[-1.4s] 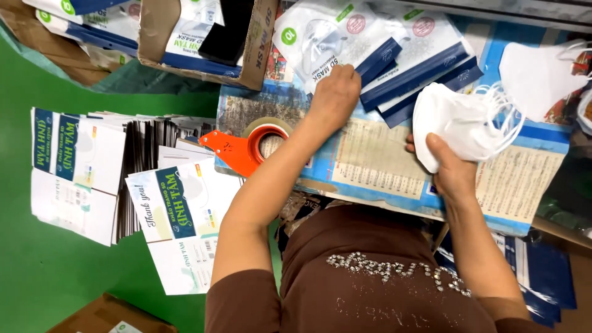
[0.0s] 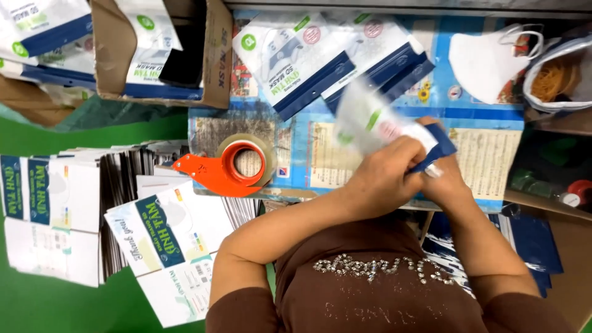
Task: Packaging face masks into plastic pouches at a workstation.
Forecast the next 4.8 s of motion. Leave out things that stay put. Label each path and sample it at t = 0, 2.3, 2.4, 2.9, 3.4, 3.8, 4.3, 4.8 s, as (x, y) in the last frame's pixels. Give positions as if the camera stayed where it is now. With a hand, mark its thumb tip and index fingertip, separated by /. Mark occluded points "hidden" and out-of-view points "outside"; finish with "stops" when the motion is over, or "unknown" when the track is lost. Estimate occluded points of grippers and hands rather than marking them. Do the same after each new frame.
white and blue mask pouch: (294, 63) (285, 59) (302, 63) (386, 63) (411, 73) stops
left hand: (421, 168)/(415, 153) (288, 100)/(289, 87) (300, 97)/(301, 83) (381, 113)/(374, 78) (413, 145)/(410, 107) stops
right hand: (405, 161)/(414, 136) outside outside outside outside outside outside outside

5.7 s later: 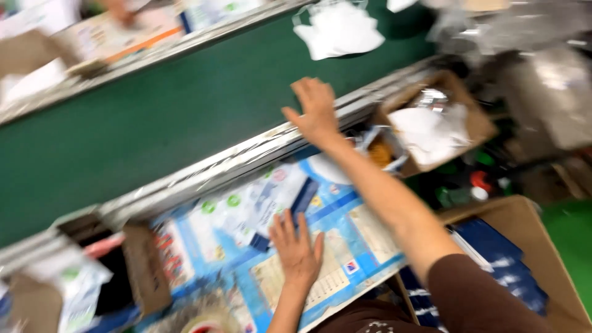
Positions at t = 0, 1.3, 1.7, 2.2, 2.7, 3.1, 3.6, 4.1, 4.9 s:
white and blue mask pouch: (280, 196) (280, 196) (280, 196) (280, 196) (280, 196) (280, 196) (262, 201) (260, 208) (265, 210)
stack of white face masks: (339, 31) (279, 246) (342, 259) (356, 260) (303, 256) (305, 286) (313, 210) (317, 209) (331, 222)
left hand: (320, 234)/(298, 215) (305, 250)/(297, 234) (298, 312)/(295, 248) (328, 294)/(315, 258) (292, 298)/(309, 272) (325, 291)/(327, 274) (287, 225)/(284, 220) (284, 213)/(279, 208) (294, 230)/(291, 228)
right hand: (287, 111)/(296, 82) (326, 248)/(313, 223) (346, 279)/(329, 251) (329, 277)/(317, 249) (348, 289)/(332, 263) (331, 280)/(312, 250) (324, 219)/(318, 211) (319, 226)/(313, 216) (313, 239)/(307, 225)

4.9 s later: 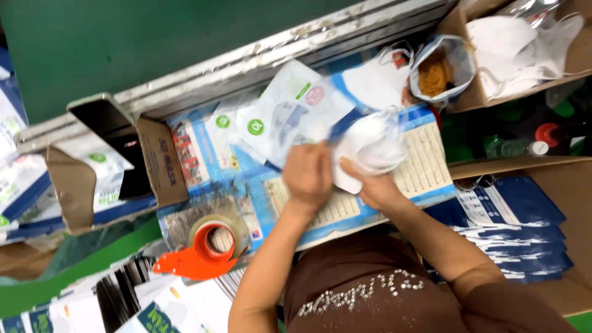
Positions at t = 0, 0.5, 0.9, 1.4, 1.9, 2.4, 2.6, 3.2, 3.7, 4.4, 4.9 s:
white and blue mask pouch: (296, 116) (328, 175) (343, 198) (353, 194) (334, 184) hidden hidden hidden hidden hidden hidden
stack of white face masks: (372, 148) (381, 193) hidden hidden hidden hidden hidden hidden hidden hidden hidden
left hand: (325, 146)/(322, 143) (361, 197)/(351, 185) (354, 196)/(335, 159) (347, 189)/(337, 190) (291, 166)/(286, 166) (204, 157)/(207, 150) (344, 166)/(345, 162) (361, 179)/(359, 177) (362, 178)/(360, 175) (364, 174)/(362, 171) (363, 173)/(361, 171)
right hand: (345, 159)/(342, 143) (366, 193)/(357, 167) (368, 192)/(365, 190) (365, 192)/(369, 189) (395, 169)/(391, 174) (392, 107)/(395, 119) (347, 29)/(354, 19) outside outside outside outside

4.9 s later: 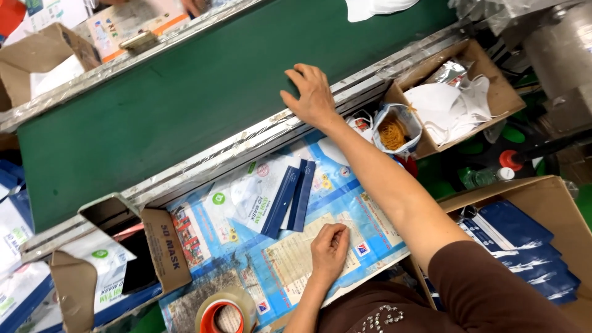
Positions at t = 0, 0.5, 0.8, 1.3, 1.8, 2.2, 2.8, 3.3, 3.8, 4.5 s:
stack of white face masks: (379, 8) (379, 8) (379, 8) (293, 35) (299, 238) (321, 230) (311, 257) (332, 267) (328, 184) (310, 181)
left hand: (347, 231)/(344, 229) (346, 229)/(344, 228) (346, 230)/(344, 228) (344, 228)/(343, 228) (300, 254)/(286, 238) (243, 282)/(275, 248) (318, 285)/(297, 249) (321, 275)/(316, 259) (267, 222)/(257, 211) (270, 217)/(267, 216)
right hand: (284, 94)/(289, 72) (279, 100)/(280, 69) (259, 95)/(249, 44) (309, 41)/(304, 28) (331, 262)/(304, 212) (331, 252)/(322, 227) (327, 261)/(309, 234) (331, 264)/(311, 242) (316, 208)/(311, 199) (302, 210)/(295, 191)

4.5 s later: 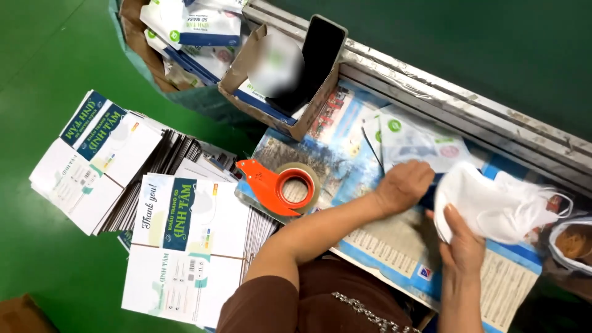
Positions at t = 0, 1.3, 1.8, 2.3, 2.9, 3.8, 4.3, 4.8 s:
white and blue mask pouch: (424, 153) (409, 216) (394, 215) (453, 285) (422, 257) (455, 261) (339, 16) hidden
left hand: (425, 184)/(425, 181) (481, 266)/(505, 240) (479, 263)/(492, 252) (483, 276)/(487, 268) (458, 236)/(456, 229) (464, 224)/(463, 214) (367, 81)/(364, 80) (435, 256)/(434, 253)

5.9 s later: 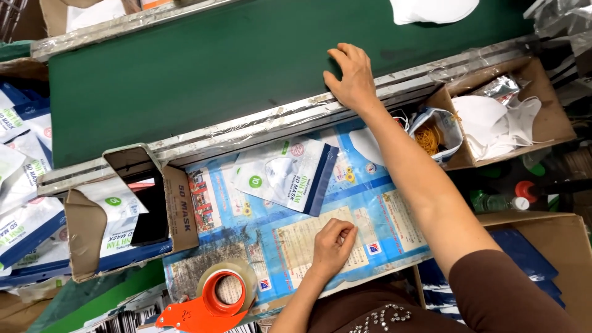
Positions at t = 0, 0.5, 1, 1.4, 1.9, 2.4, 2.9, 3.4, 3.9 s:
white and blue mask pouch: (287, 174) (287, 174) (287, 174) (287, 174) (287, 174) (287, 174) (287, 174) (278, 175) (269, 178)
stack of white face masks: (432, 10) (384, 7) (330, 105) (314, 237) (320, 228) (340, 266) (346, 252) (365, 171) (338, 179)
left hand: (355, 230)/(352, 229) (355, 231)/(354, 231) (340, 226)/(323, 203) (315, 249)/(302, 224) (305, 276)/(316, 242) (336, 271)/(331, 251) (332, 244)/(332, 231) (311, 189)/(310, 187) (292, 186)/(290, 190)
right hand: (326, 75)/(330, 51) (367, 33)/outside (356, 118)/(348, 101) (340, 255)/(324, 207) (345, 252)/(338, 221) (338, 258)/(329, 235) (340, 234)/(330, 206) (348, 186)/(343, 178) (326, 197)/(323, 185)

